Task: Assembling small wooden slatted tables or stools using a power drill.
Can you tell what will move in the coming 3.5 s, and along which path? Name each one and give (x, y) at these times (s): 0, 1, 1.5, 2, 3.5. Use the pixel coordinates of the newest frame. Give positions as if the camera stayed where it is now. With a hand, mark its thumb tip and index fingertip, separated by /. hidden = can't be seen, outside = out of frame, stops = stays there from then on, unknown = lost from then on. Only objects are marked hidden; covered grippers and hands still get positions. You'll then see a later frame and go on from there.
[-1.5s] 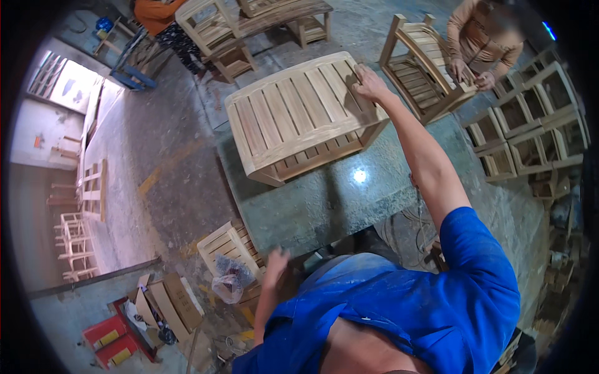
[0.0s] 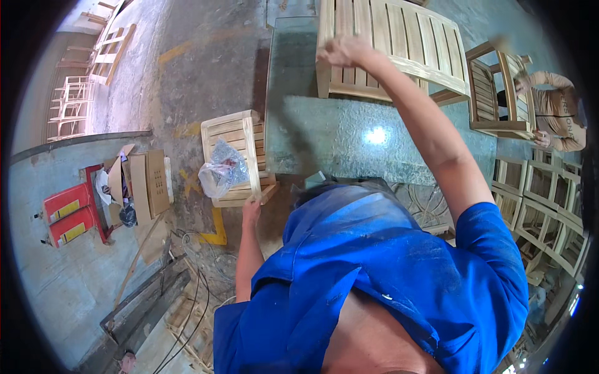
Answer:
wooden slatted table with lower shelf: (388, 49) (377, 46) (419, 41) (435, 44) (499, 172)
left hand: (260, 199)/(260, 200) (286, 135)/(278, 127) (355, 71)/(335, 32) (400, 38)/(383, 9) (428, 240)/(427, 227)
right hand: (322, 62)/(332, 57) (446, 73)/(448, 77) (459, 171)/(462, 171) (386, 258)/(385, 259) (400, 307)/(394, 305)

